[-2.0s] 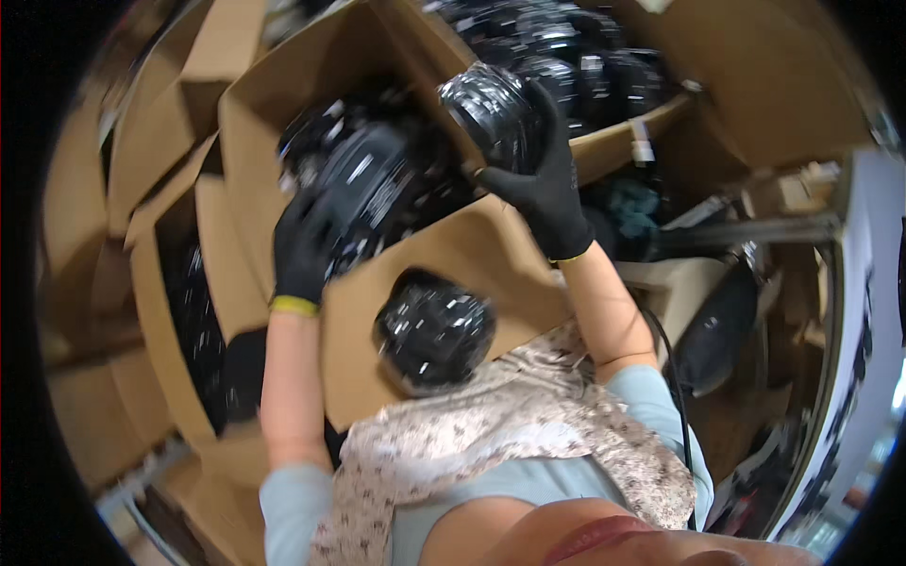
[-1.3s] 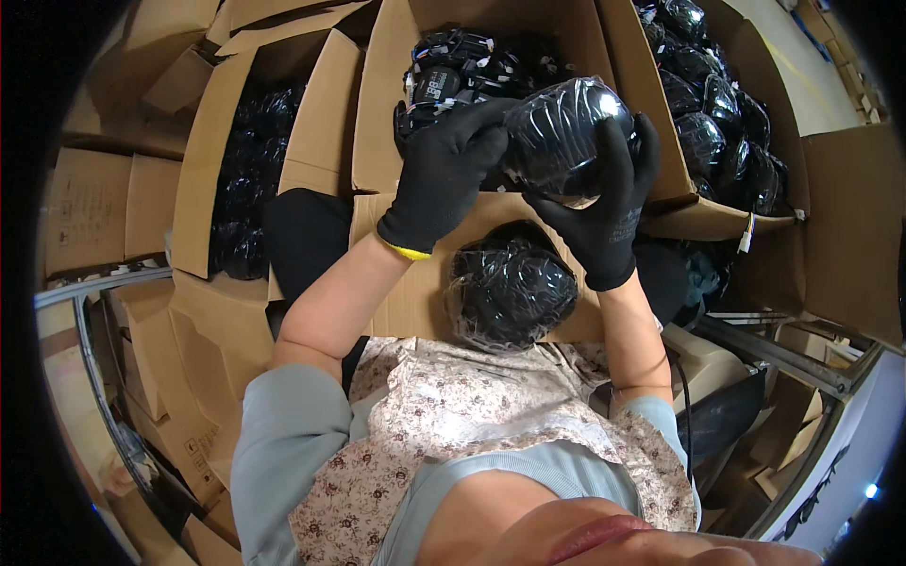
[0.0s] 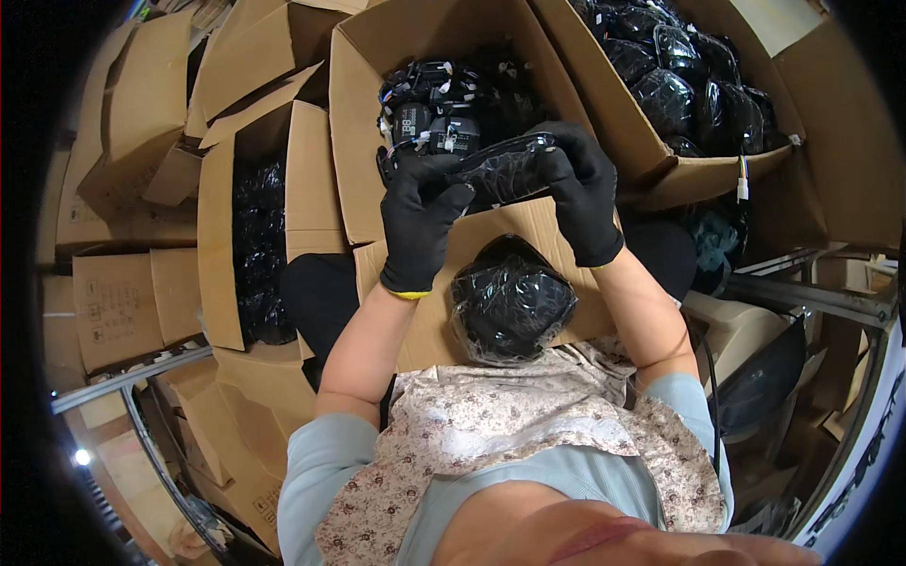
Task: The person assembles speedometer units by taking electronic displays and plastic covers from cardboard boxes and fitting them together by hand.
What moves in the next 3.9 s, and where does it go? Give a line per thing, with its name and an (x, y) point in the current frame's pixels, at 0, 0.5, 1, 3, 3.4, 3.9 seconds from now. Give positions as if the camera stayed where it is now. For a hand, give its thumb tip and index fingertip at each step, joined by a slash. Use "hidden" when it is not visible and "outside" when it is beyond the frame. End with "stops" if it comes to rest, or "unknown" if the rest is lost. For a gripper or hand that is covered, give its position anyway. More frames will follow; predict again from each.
black speedometer display: (495, 164) (488, 142) (505, 159) (591, 39) hidden hidden
tinted plastic cover with film: (500, 171) (493, 145) (507, 156) (591, 39) hidden hidden
left hand: (472, 190)/(454, 159) (475, 180)/(447, 142) (504, 172)/(481, 134) (461, 174)/(443, 137) (457, 257)/(465, 244) (481, 316)/(503, 281)
right hand: (542, 153)/(536, 141) (546, 147)/(564, 102) (522, 169)/(529, 137) (641, 39)/(646, 36) (550, 250)/(543, 184) (542, 344)/(536, 277)

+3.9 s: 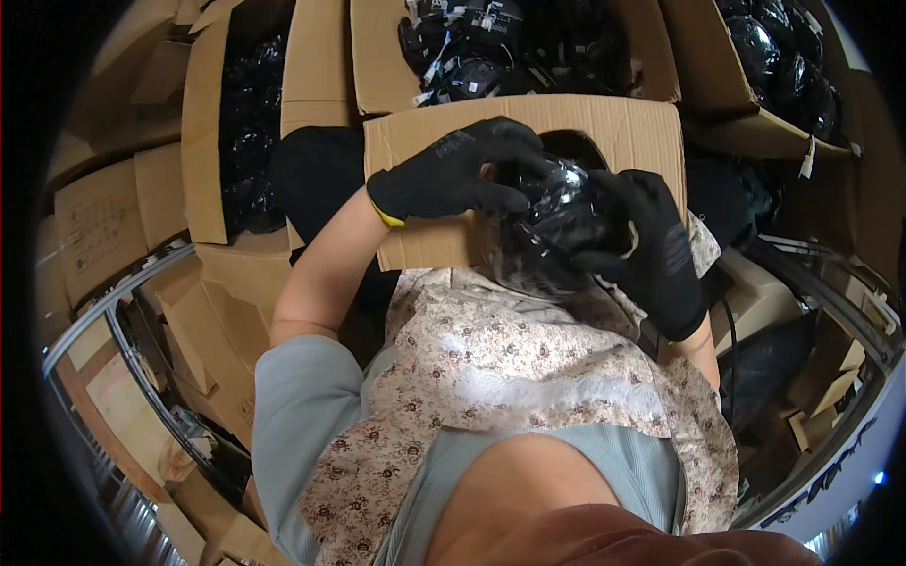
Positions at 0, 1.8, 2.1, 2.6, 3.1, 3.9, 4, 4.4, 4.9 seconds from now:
black speedometer display: hidden hidden hidden outside (571, 23) (565, 38) (565, 41) (573, 38) (571, 70)
tinted plastic cover with film: (555, 209) (621, 26) (685, 28) (633, 25) (605, 39) (587, 54) (588, 55) (593, 47) (586, 71)
left hand: (515, 209)/(549, 173) (556, 25)/(565, 22) (532, 89)/(524, 78) outside (540, 9)/(546, 5) (528, 25)/(528, 6) (525, 28)/(526, 10) (542, 68)/(549, 30) (551, 94)/(544, 46)
right hand: (585, 256)/(597, 177) (587, 84)/outside (676, 66)/(702, 10) (605, 77)/(664, 8) (568, 105)/(634, 8) (559, 112)/(602, 21) (561, 114)/(598, 23) (560, 118)/(597, 24) (592, 77)/(618, 22)

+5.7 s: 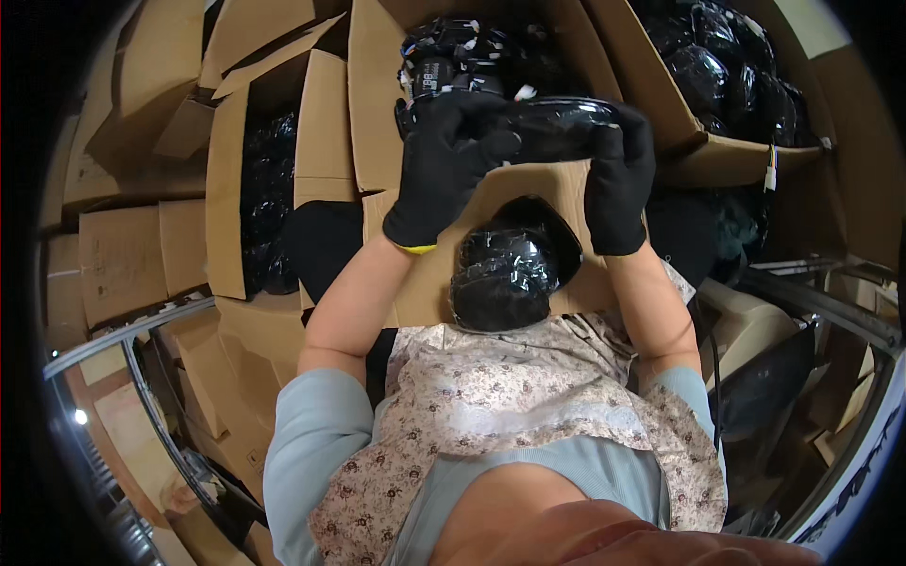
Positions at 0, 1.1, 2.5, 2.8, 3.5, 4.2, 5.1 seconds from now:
black speedometer display: (545, 132) (545, 102) (553, 94) (734, 64) (672, 19) hidden hidden
tinted plastic cover with film: (548, 129) (548, 102) (553, 94) (734, 64) (672, 19) hidden hidden
left hand: (511, 141)/(487, 103) (505, 131)/(491, 82) (522, 144)/(499, 73) (437, 99)/(431, 84) (436, 64)/(437, 57) (400, 62)/(393, 64) (393, 171)/(416, 148)
right hand: (596, 125)/(594, 107) (602, 114)/(586, 86) (571, 129)/(598, 84) (759, 70)/(787, 72) (522, 171)/(515, 143) (536, 197)/(522, 157) (533, 322)/(513, 252)

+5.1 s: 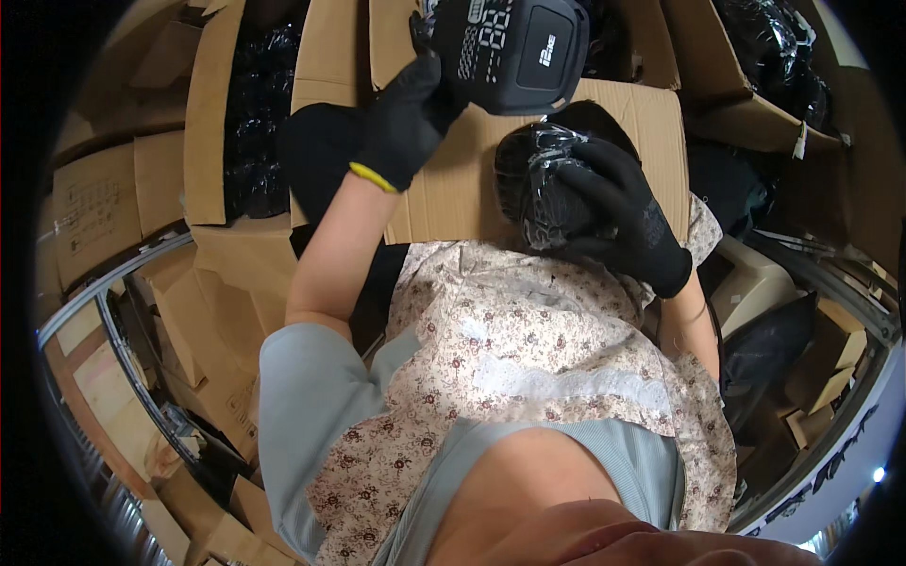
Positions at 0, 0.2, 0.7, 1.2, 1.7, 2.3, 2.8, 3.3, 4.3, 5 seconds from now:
black speedometer display: (510, 50) (554, 108) (496, 133) (511, 102) (529, 111) (535, 135) (560, 145) (557, 149) (545, 95) (551, 57)
tinted plastic cover with film: (555, 184) (555, 184) (555, 184) (565, 184) (584, 214) (587, 220) (573, 150) (566, 151) (538, 98) (549, 61)
left hand: (426, 64)/(453, 44) (477, 122)/(496, 94) (486, 137)/(475, 84) (470, 105)/(466, 69) (485, 110)/(485, 73) (509, 144)/(490, 119) (522, 155)/(535, 122) (513, 169)/(521, 129) (500, 72)/(451, 2) (531, 62)/(512, 9)
right hand: (570, 244)/(567, 161) (596, 152)/(615, 90) (550, 143)/(566, 70) (520, 233)/(573, 169) (556, 254)/(628, 195) (569, 255)/(639, 196) (517, 204)/(582, 129) (508, 195)/(552, 127) (573, 111)/(593, 77) (583, 76)/(608, 38)

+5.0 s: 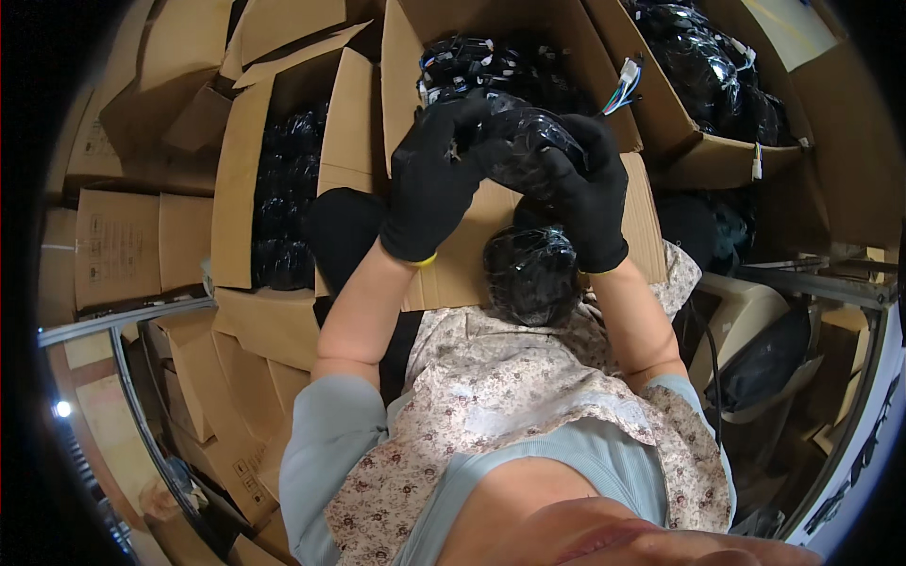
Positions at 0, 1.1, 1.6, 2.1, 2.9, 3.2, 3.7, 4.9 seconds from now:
black speedometer display: (518, 144) (514, 138) (671, 48) hidden hidden hidden hidden hidden
tinted plastic cover with film: (521, 147) (513, 142) (671, 48) hidden hidden hidden hidden hidden
black speedometer display: hidden hidden hidden hidden (485, 109) (438, 106) (475, 139) (499, 169)
tinted plastic cover with film: (532, 273) (532, 273) (532, 273) (532, 273) (532, 273) (532, 273) (537, 249) (522, 185)
left hand: (504, 150)/(486, 110) (524, 174)/(519, 135) (478, 110)/(467, 82) (474, 122)/(468, 119) (474, 83)/(466, 81) (415, 92)/(410, 80) (463, 173)/(446, 155) (474, 186)/(484, 150)
right hand: (543, 156)/(561, 121) (533, 170)/(552, 117) (667, 43)/(678, 29) (719, 73)/(725, 52) (602, 119)/(597, 96) (577, 247)/(609, 193) (518, 308)/(572, 241) (504, 219)/(512, 149)

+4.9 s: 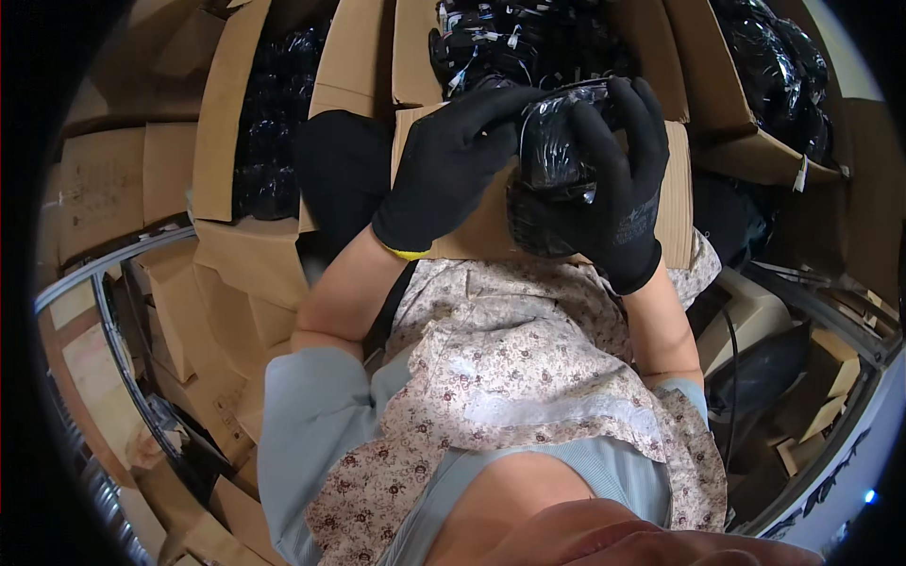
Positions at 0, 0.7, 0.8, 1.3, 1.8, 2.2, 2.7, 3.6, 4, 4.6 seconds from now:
black speedometer display: (545, 120) (545, 118) (554, 111) (548, 94) (548, 72) (560, 94) (534, 105) (525, 59) (534, 76) (549, 96)
tinted plastic cover with film: (562, 141) (557, 133) (564, 126) (543, 109) (544, 81) (557, 100) (530, 113) (522, 67) (533, 84) (547, 102)
left hand: (510, 135)/(530, 93) (534, 145)/(520, 88) (535, 137)/(521, 84) (487, 120)/(470, 77) (494, 86)/(494, 54) (503, 114)/(494, 71) (494, 122)/(486, 81) (448, 70)/(464, 44) (509, 68)/(491, 33) (517, 81)/(501, 45)
right hand: (537, 179)/(574, 102) (543, 169)/(549, 93) (532, 159)/(548, 86) (560, 144)/(606, 52) (522, 142)/(573, 64) (561, 132)/(621, 64) (578, 107)/(581, 82) (576, 78)/(574, 46) (545, 103)/(566, 59) (578, 102)/(580, 77)

